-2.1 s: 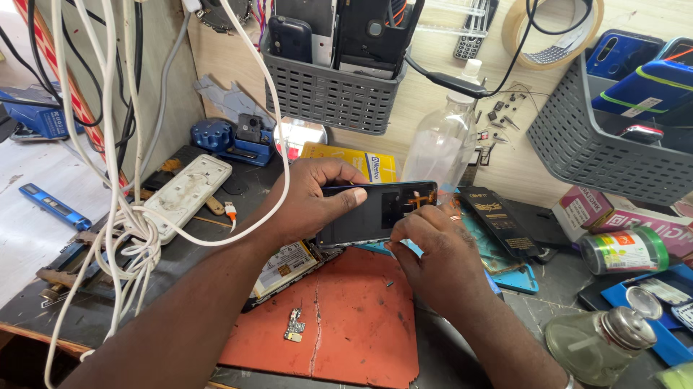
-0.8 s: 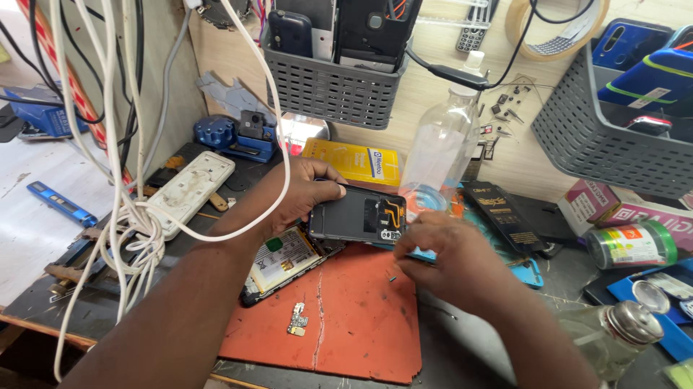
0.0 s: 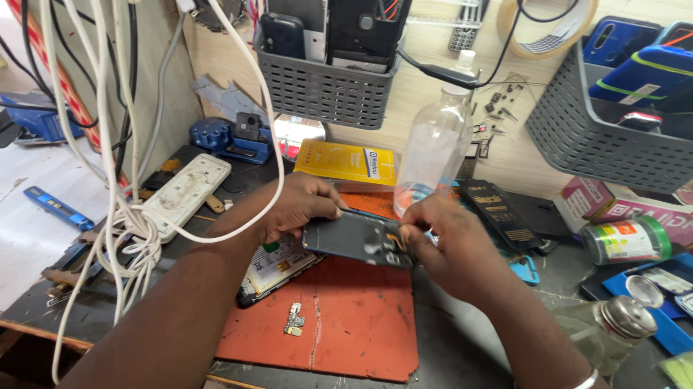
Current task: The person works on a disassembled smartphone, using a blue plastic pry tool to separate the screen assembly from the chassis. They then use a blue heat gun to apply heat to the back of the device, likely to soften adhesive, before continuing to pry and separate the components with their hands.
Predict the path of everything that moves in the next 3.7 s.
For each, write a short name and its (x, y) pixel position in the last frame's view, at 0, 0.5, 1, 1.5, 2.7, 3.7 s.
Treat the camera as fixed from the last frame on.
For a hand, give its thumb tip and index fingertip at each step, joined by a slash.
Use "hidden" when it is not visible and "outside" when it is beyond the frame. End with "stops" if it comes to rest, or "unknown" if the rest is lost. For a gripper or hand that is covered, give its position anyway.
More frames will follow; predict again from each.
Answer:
black phone back cover with orange flex cable: (358, 239) (361, 258) (362, 259) (361, 263) (359, 292) (394, 283)
left hand: (339, 214)/(344, 213) (344, 229)/(350, 231) (344, 230)/(350, 231) (345, 233)/(353, 233) (348, 256)/(339, 255) outside
right hand: (405, 232)/(410, 228) (381, 244)/(387, 241) (379, 245)/(381, 242) (380, 244)/(383, 241) (382, 270)/(377, 265) (412, 238)/(411, 231)

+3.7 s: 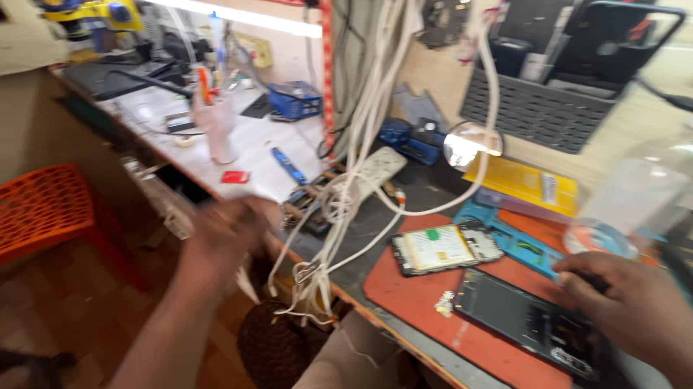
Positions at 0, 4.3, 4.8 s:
left hand: (258, 221)/(262, 224) (270, 309)/(263, 314) (341, 276)/(327, 279)
right hand: (563, 282)/(563, 274) (526, 233)/(529, 243) (614, 252)/(621, 272)

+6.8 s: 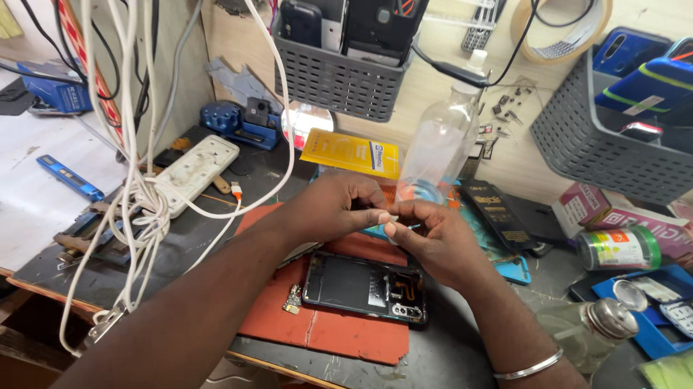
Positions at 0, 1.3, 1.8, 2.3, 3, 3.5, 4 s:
black phone back cover with orange flex cable: (363, 289) (354, 287) (357, 268) (351, 270) (343, 258) (356, 262) (365, 265)
small thin whitish pry blade: hidden (387, 252) (385, 244) (381, 241) (376, 229) (384, 220) (383, 228)
left hand: (383, 225)/(377, 220) (368, 260)/(362, 252) (371, 241)/(367, 234) (368, 253)/(345, 249) (357, 237)/(327, 240) (369, 240)/(344, 228) (372, 246)/(350, 219)
right hand: (388, 229)/(383, 217) (400, 255)/(396, 262) (395, 244)/(393, 257) (394, 241)/(383, 251) (389, 233)/(386, 233) (397, 227)/(386, 224) (397, 234)/(388, 228)

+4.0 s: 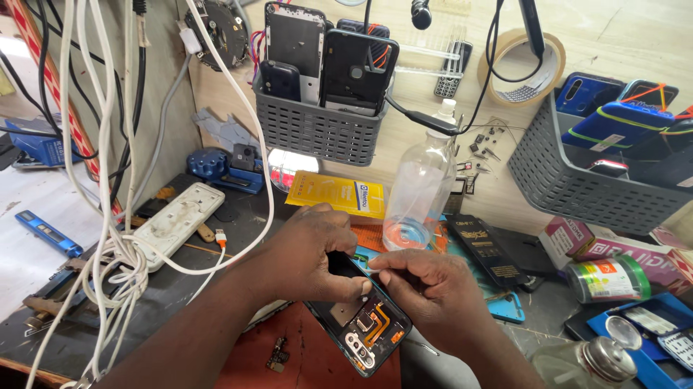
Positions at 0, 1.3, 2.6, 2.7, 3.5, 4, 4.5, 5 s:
black phone back cover with orange flex cable: (352, 312) (346, 313) (336, 308) (336, 307) (340, 309) (340, 296) (344, 296) (348, 299)
left hand: (359, 291)/(337, 263) (353, 293)/(329, 267) (346, 288)/(327, 262) (345, 286)/(327, 262) (349, 291)/(330, 263) (349, 272)/(329, 250) (353, 274)/(333, 251) (351, 273)/(349, 266)
right hand: (385, 277)/(376, 270) (381, 281)/(373, 271) (391, 314)/(352, 272) (393, 311)/(357, 277) (383, 316)/(350, 280) (393, 295)/(378, 296) (380, 270)/(376, 294) (385, 267)/(382, 295)

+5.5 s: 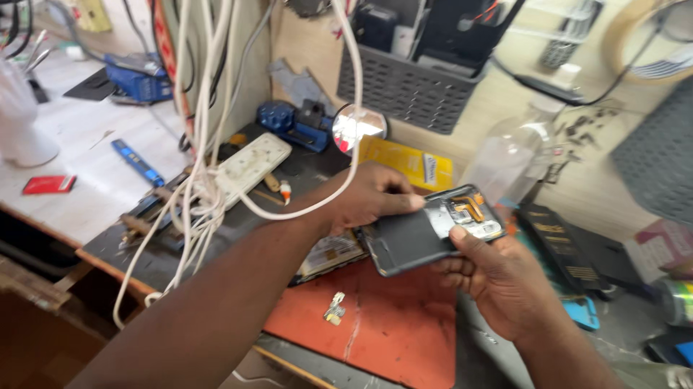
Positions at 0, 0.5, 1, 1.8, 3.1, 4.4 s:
black phone back cover with orange flex cable: (433, 230) (448, 302) (426, 301) (427, 299) (464, 289) (464, 289)
opened phone chassis with exposed battery: (330, 254) (330, 254) (330, 254) (325, 243) hidden (375, 257)
blue pen-shaped electric screwdriver: hidden hidden hidden hidden (479, 240) (490, 231)
left hand: (427, 200)/(415, 211) (378, 228)/(348, 192) (384, 198)/(355, 164) (360, 259)/(349, 204) (473, 226)/(465, 220) (424, 199)/(413, 217)
right hand: (461, 231)/(447, 229) (452, 258)/(448, 266) (439, 258)/(448, 268) (437, 263)/(476, 255) (489, 277)/(498, 265) (445, 236)/(454, 244)

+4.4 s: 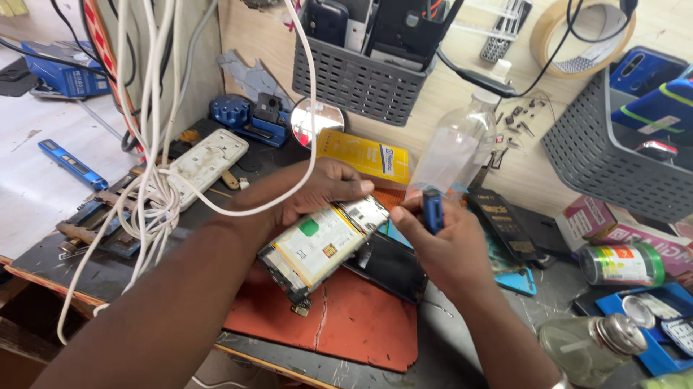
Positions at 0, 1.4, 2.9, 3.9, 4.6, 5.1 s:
opened phone chassis with exposed battery: (323, 242) (349, 221) (357, 234) stops
blue pen-shaped electric screwdriver: (433, 211) (455, 195) (443, 205) (449, 207) stops
left hand: (373, 186)/(364, 203) (363, 135)/(402, 200) (366, 138)/(401, 197) (365, 136)/(409, 195) (366, 140)/(408, 197) (370, 142)/(412, 201)
right hand: (394, 219)/(402, 226) (456, 208)/(481, 183) (435, 215)/(467, 192) (442, 217)/(471, 194) stops

